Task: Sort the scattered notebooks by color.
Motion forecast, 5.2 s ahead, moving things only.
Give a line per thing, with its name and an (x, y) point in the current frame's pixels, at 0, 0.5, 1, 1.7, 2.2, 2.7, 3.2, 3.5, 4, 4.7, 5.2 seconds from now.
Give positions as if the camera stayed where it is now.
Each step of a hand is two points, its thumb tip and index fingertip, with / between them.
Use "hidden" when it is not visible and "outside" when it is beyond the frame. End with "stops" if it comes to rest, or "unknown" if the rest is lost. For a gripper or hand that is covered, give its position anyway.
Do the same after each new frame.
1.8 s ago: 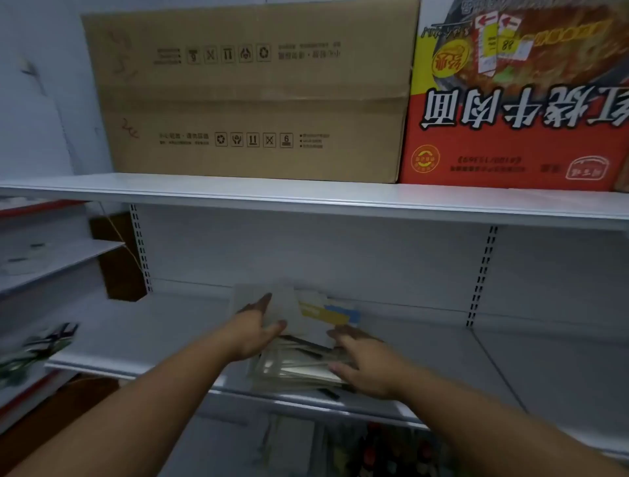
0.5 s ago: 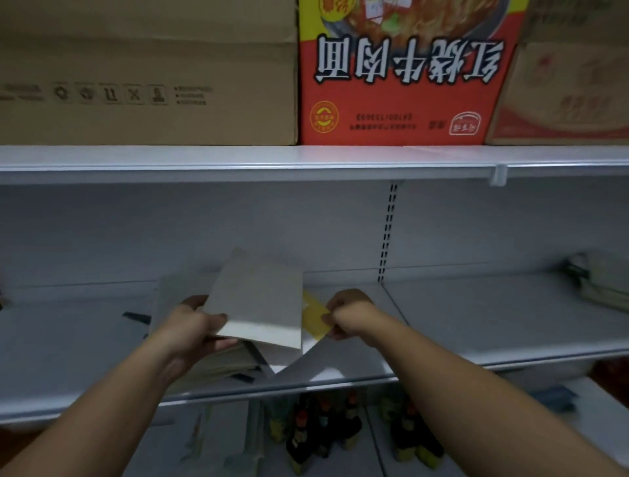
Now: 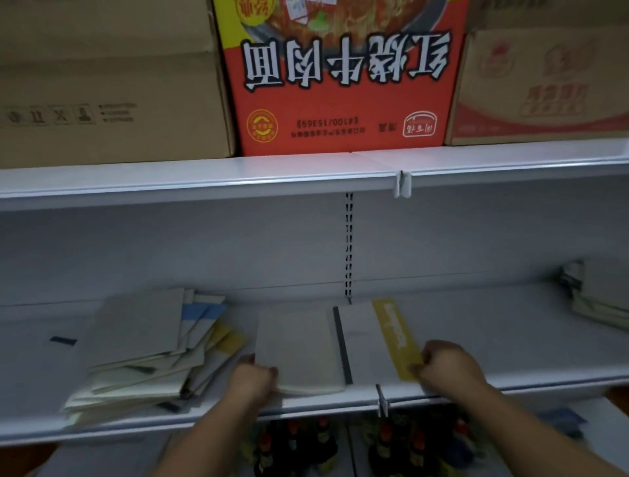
plain beige notebook: (298, 349) (283, 374) hidden hidden hidden hidden hidden hidden hidden hidden hidden
plain beige notebook: (133, 327) (133, 327) (137, 336) (297, 350) (294, 369) (294, 369) (294, 369) hidden hidden hidden hidden
white notebook with blue stripe: (197, 320) (197, 320) (184, 322) (367, 344) (354, 328) (354, 328) (354, 328) hidden hidden hidden hidden
plain beige notebook: hidden hidden hidden (138, 327) (138, 327) (126, 333) (259, 307) (263, 340) (200, 337) (200, 337) hidden
white notebook with blue stripe: hidden hidden hidden (200, 321) (200, 321) (200, 322) (345, 305) (365, 340) (338, 328) (338, 328) hidden
plain beige notebook: hidden hidden hidden hidden hidden hidden (153, 328) (153, 328) (133, 337) (154, 325) (279, 342)
white notebook with yellow stripe: hidden hidden hidden hidden hidden hidden hidden (198, 343) (182, 340) (227, 318) (364, 341)
left hand: (283, 372)/(270, 364) (95, 357)/(77, 355) (76, 370)/(68, 372) (258, 362)/(261, 366) (135, 348)/(110, 345) (113, 370)/(106, 357) (247, 335)/(250, 312) (260, 346)/(252, 328) (124, 361)/(80, 347) (119, 342)/(129, 329) (255, 352)/(246, 338)
right hand: (412, 366)/(428, 365) (226, 335)/(228, 335) (179, 330)/(193, 320) (402, 362)/(418, 365) (211, 324)/(220, 320) (196, 340)/(220, 324) (372, 316)/(377, 319) (391, 354)/(405, 344) (179, 338)/(190, 332) (252, 318)/(254, 321) (395, 360)/(411, 371)

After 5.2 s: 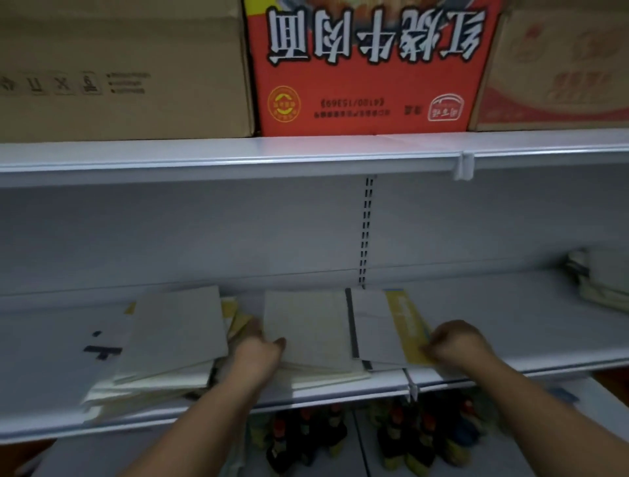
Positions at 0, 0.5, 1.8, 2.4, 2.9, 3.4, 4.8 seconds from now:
plain beige notebook: (175, 331) (155, 340) (307, 328) (305, 316) (305, 316) (305, 316) hidden
white notebook with yellow stripe: (229, 317) (214, 324) (384, 328) (387, 322) (387, 322) (387, 322) hidden
plain beige notebook: hidden hidden (168, 337) (166, 345) (170, 348) (265, 295) (293, 344)
white notebook with yellow stripe: hidden hidden hidden hidden (211, 346) (315, 273) (383, 318)
plain beige notebook: hidden hidden hidden hidden hidden (137, 344) (157, 305)
left hand: (282, 340)/(270, 326) (141, 370)/(121, 355) (285, 322)/(266, 318) (98, 403)/(94, 400) (152, 372)/(111, 370) (231, 313)/(224, 308) (129, 341)/(125, 327)
right hand: (420, 345)/(436, 356) (234, 321)/(235, 326) (405, 329)/(420, 335) (214, 341)/(233, 321) (220, 337)/(211, 336) (319, 291)/(324, 281) (260, 301)/(260, 304)

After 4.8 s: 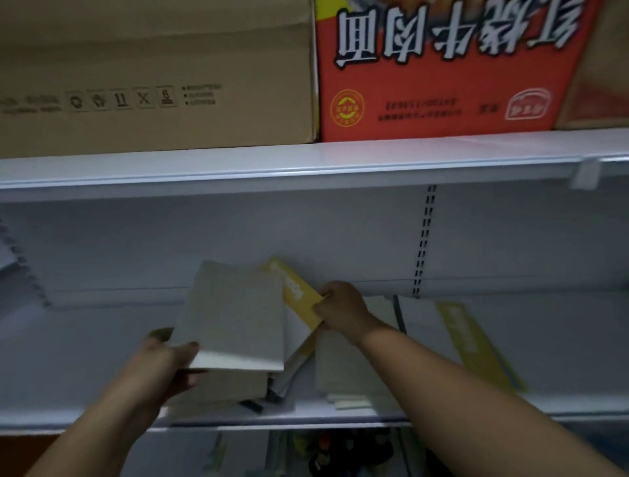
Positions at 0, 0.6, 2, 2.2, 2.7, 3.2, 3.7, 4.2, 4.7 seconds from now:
plain beige notebook: (234, 317) (369, 364) (369, 364) hidden hidden hidden hidden hidden hidden
white notebook with yellow stripe: (295, 310) (438, 344) (460, 370) hidden hidden hidden hidden hidden hidden
plain beige notebook: hidden (221, 349) (345, 309) (360, 338) (355, 322) (355, 322) (355, 322) hidden hidden
white notebook with yellow stripe: hidden (282, 345) (435, 310) (454, 347) (432, 357) (432, 357) (432, 357) hidden hidden
plain beige notebook: hidden hidden (218, 351) (218, 351) (196, 365) (173, 384) (297, 298) (355, 338) (355, 338)
white notebook with yellow stripe: hidden hidden hidden hidden (265, 356) (254, 350) (370, 282) (441, 347) (444, 348)
plain beige notebook: hidden hidden hidden hidden hidden hidden hidden (233, 351) (195, 380)
white notebook with blue stripe: hidden hidden hidden hidden hidden hidden hidden (288, 356) (265, 359)
left hand: (197, 346)/(193, 331) (284, 331)/(263, 332) (316, 331)/(320, 319) (332, 339)/(319, 329) (198, 399)/(157, 382) (141, 401)/(148, 396) (256, 316)/(254, 300) (251, 341)/(234, 332) (169, 418)/(137, 404)
right hand: (317, 311)/(318, 314) (461, 358)/(468, 333) (464, 320)/(464, 322) (482, 368)/(497, 368) (262, 352)/(268, 331) (252, 370)/(280, 327) (394, 280)/(389, 287) (400, 311)/(402, 299) (250, 384)/(273, 330)

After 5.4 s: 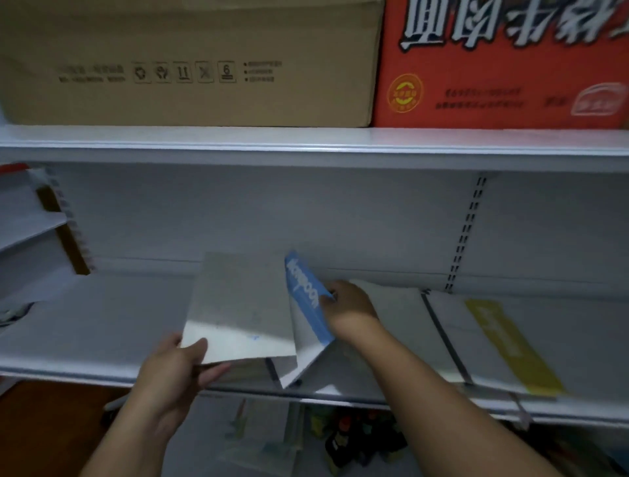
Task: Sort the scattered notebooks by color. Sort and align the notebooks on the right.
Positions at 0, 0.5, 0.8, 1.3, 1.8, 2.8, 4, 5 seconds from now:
plain beige notebook: (241, 307) (394, 324) (390, 317) (390, 317) (390, 317) hidden hidden hidden
white notebook with blue stripe: (305, 317) (476, 340) (481, 338) (474, 338) (474, 338) hidden hidden hidden
plain beige notebook: hidden (256, 323) (256, 323) (223, 332) (221, 306) (464, 321) (464, 321) hidden
white notebook with blue stripe: hidden (314, 326) (314, 326) (293, 328) (281, 299) (495, 337) (497, 365) hidden
plain beige notebook: hidden hidden hidden hidden hidden (257, 329) (360, 294) (372, 310)
white notebook with blue stripe: hidden hidden hidden hidden (310, 348) (310, 348) (475, 286) (497, 344)
left hand: (208, 342)/(213, 330) (370, 323)/(367, 327) (282, 328)/(268, 331) (209, 364)/(191, 360) (214, 339)/(208, 333) (257, 355)/(230, 339) (328, 297)/(329, 278) (464, 286)/(440, 268)
right hand: (327, 295)/(332, 309) (522, 346)/(524, 363) (434, 295)/(439, 283) (279, 337)/(309, 298) (302, 280)/(298, 279) (441, 310)/(436, 291) (504, 292)/(501, 291) (522, 337)/(524, 331)

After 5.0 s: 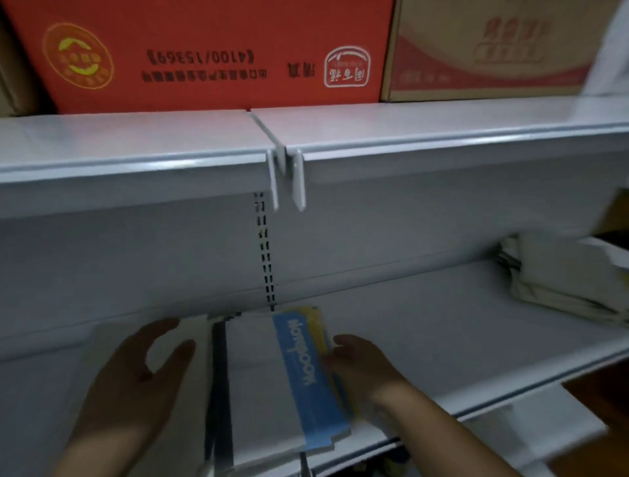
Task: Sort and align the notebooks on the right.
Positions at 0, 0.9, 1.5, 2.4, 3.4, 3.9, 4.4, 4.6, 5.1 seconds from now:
white notebook with blue stripe: (277, 386) (367, 358) (436, 336) stops
plain beige notebook: (568, 268) (599, 268) (494, 304) (463, 305) hidden hidden hidden hidden hidden
white notebook with yellow stripe: hidden outside (588, 278) (576, 288) (576, 288) hidden hidden hidden hidden
plain beige notebook: hidden hidden (622, 266) (622, 266) (445, 319) (522, 293) (522, 293) (522, 293) hidden
white notebook with blue stripe: hidden hidden outside hidden (553, 293) (620, 294) stops
plain beige notebook: hidden hidden hidden hidden (571, 278) (571, 278) (524, 287) (483, 291) (328, 339)
white notebook with yellow stripe: hidden hidden hidden hidden outside outside (610, 279) (598, 275) (495, 306)
left hand: (207, 336)/(187, 311) (567, 276)/(517, 265) (443, 319)/(447, 308) (517, 295)/(524, 284) (394, 364)/(357, 354) (544, 285)/(499, 274) (531, 296)/(515, 282) (500, 290)/(487, 283) (415, 341)/(361, 358)
right hand: (316, 358)/(331, 340) outside/(626, 276) (567, 277)/(575, 273) outside/(620, 262) (515, 318)/(508, 315) outside (607, 283)/(616, 275) (624, 277)/outside (517, 306)/(526, 308)

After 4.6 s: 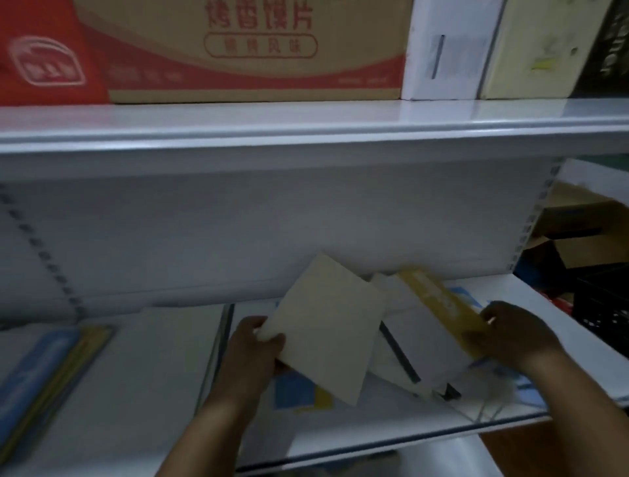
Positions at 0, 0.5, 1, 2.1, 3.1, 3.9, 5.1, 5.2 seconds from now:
plain beige notebook: (326, 327) (156, 360) (156, 360) hidden hidden hidden hidden hidden
white notebook with yellow stripe: (430, 327) (264, 353) (269, 351) hidden hidden hidden hidden hidden
plain beige notebook: hidden (398, 331) (397, 331) (123, 372) (123, 372) hidden hidden hidden
white notebook with blue stripe: hidden (455, 344) (462, 346) (257, 361) (257, 361) hidden hidden hidden
plain beige notebook: hidden hidden hidden (391, 319) (229, 301) (190, 345) hidden hidden
white notebook with yellow stripe: hidden hidden hidden (470, 344) (346, 296) (261, 353) hidden hidden
white notebook with yellow stripe: hidden hidden hidden hidden hidden (471, 338) (270, 358) (270, 358)
left hand: (277, 334)/(275, 323) (103, 390)/(60, 399) (367, 343)/(342, 313) (218, 365)/(209, 333) (180, 335)/(175, 311) (361, 331)/(345, 314) (101, 423)/(97, 382) (165, 378)/(170, 339)
right hand: (460, 333)/(479, 326) (291, 356)/(301, 360) (441, 352)/(465, 340) (370, 331)/(378, 319) (395, 332)/(396, 325) (447, 348)/(468, 329) (329, 331)/(336, 327) (388, 311)/(392, 304)

